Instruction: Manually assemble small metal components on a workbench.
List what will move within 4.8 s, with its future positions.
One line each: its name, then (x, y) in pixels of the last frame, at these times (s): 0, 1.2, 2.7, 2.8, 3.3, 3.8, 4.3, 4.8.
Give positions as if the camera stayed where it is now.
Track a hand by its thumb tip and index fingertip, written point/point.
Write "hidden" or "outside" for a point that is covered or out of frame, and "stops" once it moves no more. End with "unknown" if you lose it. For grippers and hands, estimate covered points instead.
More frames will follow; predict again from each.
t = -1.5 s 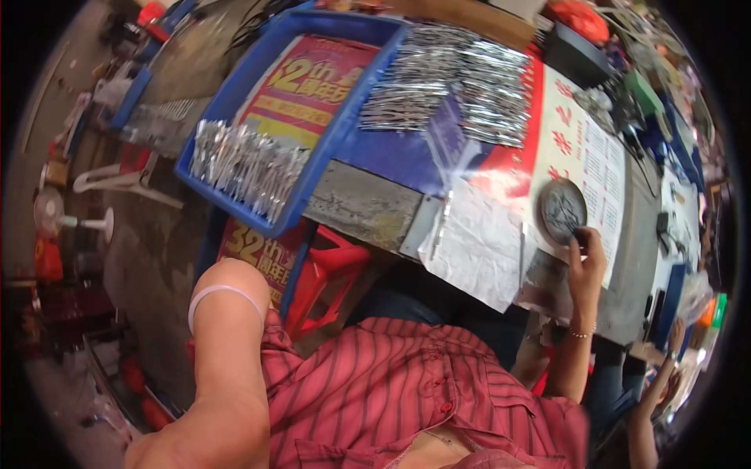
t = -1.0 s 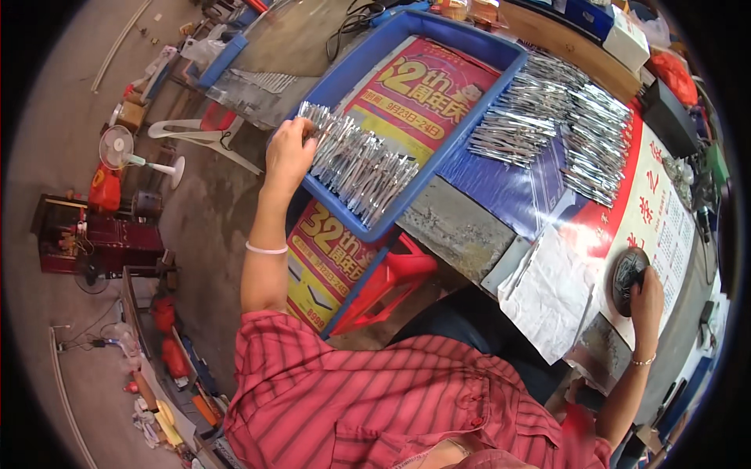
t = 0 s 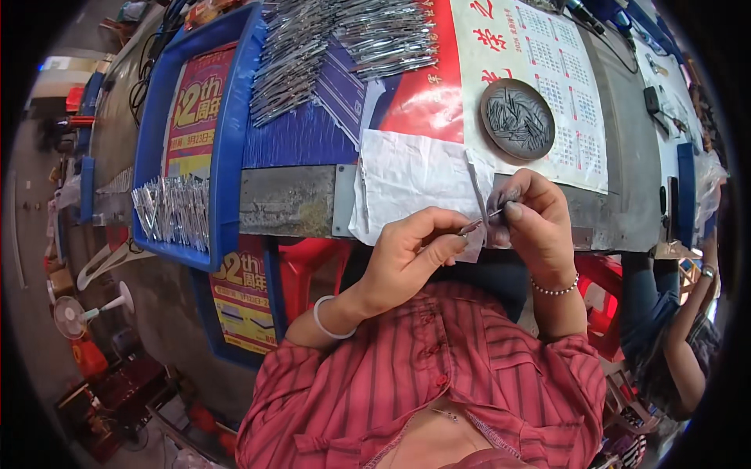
slim silver metal component: (479, 223) (455, 236) outside hidden hidden hidden hidden hidden
slim silver metal component: hidden hidden hidden hidden hidden hidden (153, 216) (443, 222)
left hand: (456, 245)/(465, 226) (441, 248)/(445, 233) outside outside (237, 14)/(238, 6) (164, 220)/(156, 219) (165, 224)/(147, 207) (444, 248)/(460, 212)
right hand: (509, 206)/(507, 198) (476, 223)/(480, 219) (526, 222)/(533, 214) (520, 221)/(528, 215) (541, 203)/(542, 198) (534, 198)/(535, 193) (528, 125)/(531, 108) (520, 117)/(525, 105)

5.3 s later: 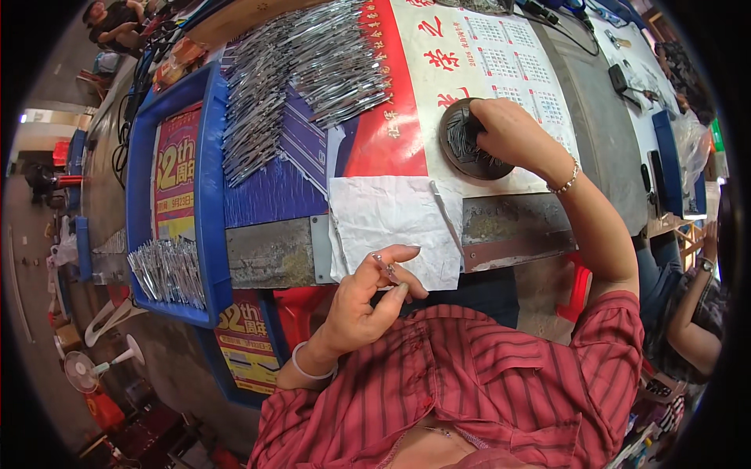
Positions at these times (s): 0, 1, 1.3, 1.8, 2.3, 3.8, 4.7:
slim silver metal component: (386, 270) (439, 248) (434, 253) (429, 264) (429, 267) (431, 275) (330, 1)
left hand: (399, 288)/(407, 252) (426, 266)/(436, 241) (424, 268)/(429, 246) (420, 274)/(414, 264) (415, 276)/(411, 260) (417, 295)/(414, 274) (324, 6)/(325, 2)
right hand: (485, 132)/(481, 120) (470, 238)/(460, 233) (471, 254)/(459, 240) (462, 261)/(464, 238) (464, 268)/(462, 250) (449, 261)/(452, 263) (495, 231)/(499, 227)

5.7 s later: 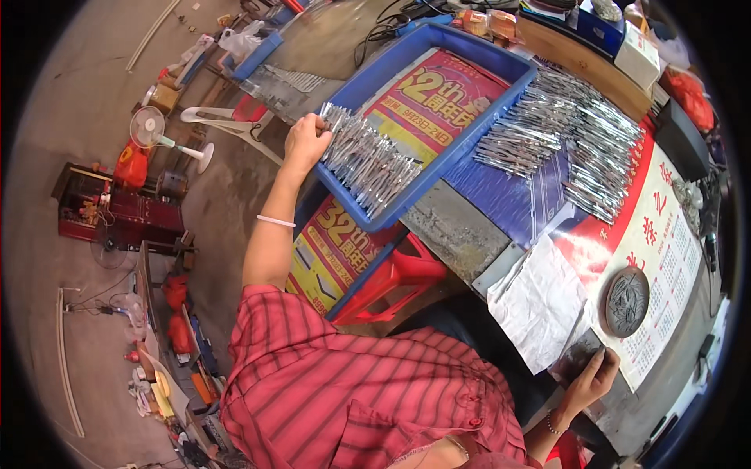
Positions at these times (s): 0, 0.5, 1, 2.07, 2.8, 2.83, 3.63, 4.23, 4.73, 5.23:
slim silver metal component: hidden (332, 114) (560, 341) (563, 350) (557, 352) (557, 352) (632, 116) hidden hidden hidden
left hand: (326, 131)/(319, 126) (338, 131)/(334, 114) (546, 347)/(563, 332) (544, 349)/(555, 343) (537, 350)/(554, 343) (537, 350)/(554, 343) (625, 114)/(627, 109) (569, 102)/(570, 93) (314, 127)/(307, 117) (317, 118)/(309, 93)
right hand: (602, 353)/(602, 351) (622, 326)/(629, 319) (629, 302)/(635, 296) (583, 363)/(594, 344) (567, 359)/(567, 360) (566, 359)/(566, 361) (574, 359)/(580, 358) (584, 361)/(586, 361) (588, 354)/(590, 352) (624, 332)/(631, 325)

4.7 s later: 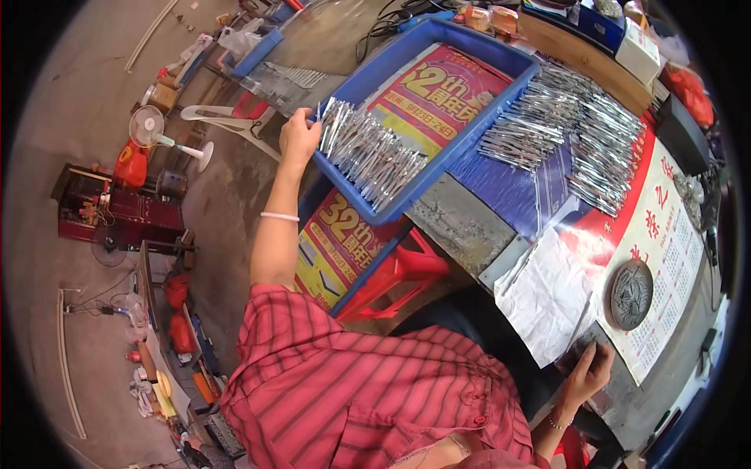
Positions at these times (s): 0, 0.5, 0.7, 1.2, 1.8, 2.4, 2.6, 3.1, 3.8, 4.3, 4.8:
slim silver metal component: (318, 114) (318, 107) (483, 221) (564, 329) (565, 342) (564, 341) (566, 340) (563, 343) (562, 343) (563, 341) (570, 332)
left hand: (316, 122)/(309, 113) (321, 112)/(312, 87) (475, 236)/(497, 209) (558, 334)/(571, 325) (554, 340)/(561, 337) (551, 341)/(560, 335) (550, 339)/(559, 332) (550, 339)/(559, 336) (540, 341)/(558, 334) (539, 340)/(562, 331) (551, 331)/(570, 323)
right hand: (593, 347)/(595, 345) (629, 324)/(636, 317) (635, 301)/(642, 295) (639, 309)/(644, 299) (583, 358)/(589, 344) (582, 355)/(589, 338) (585, 356)/(595, 337) (577, 357)/(587, 345) (571, 352)/(573, 352) (568, 345)/(568, 354) (575, 338)/(574, 346)

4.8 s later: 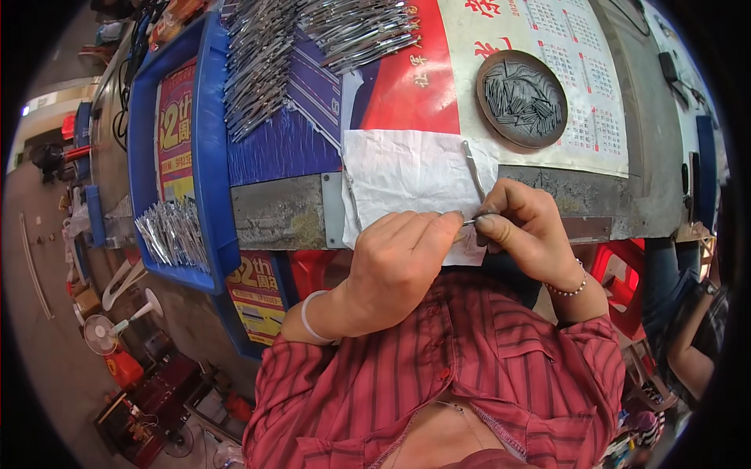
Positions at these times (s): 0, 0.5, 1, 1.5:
slim silver metal component: (467, 222) (471, 216) (450, 172) outside
left hand: (440, 241)/(453, 217) (450, 234)/(456, 216) (437, 185)/(443, 163) outside
right hand: (480, 222)/(489, 227) (482, 215)/(496, 223) (509, 190)/(505, 185) (535, 218)/(542, 215)

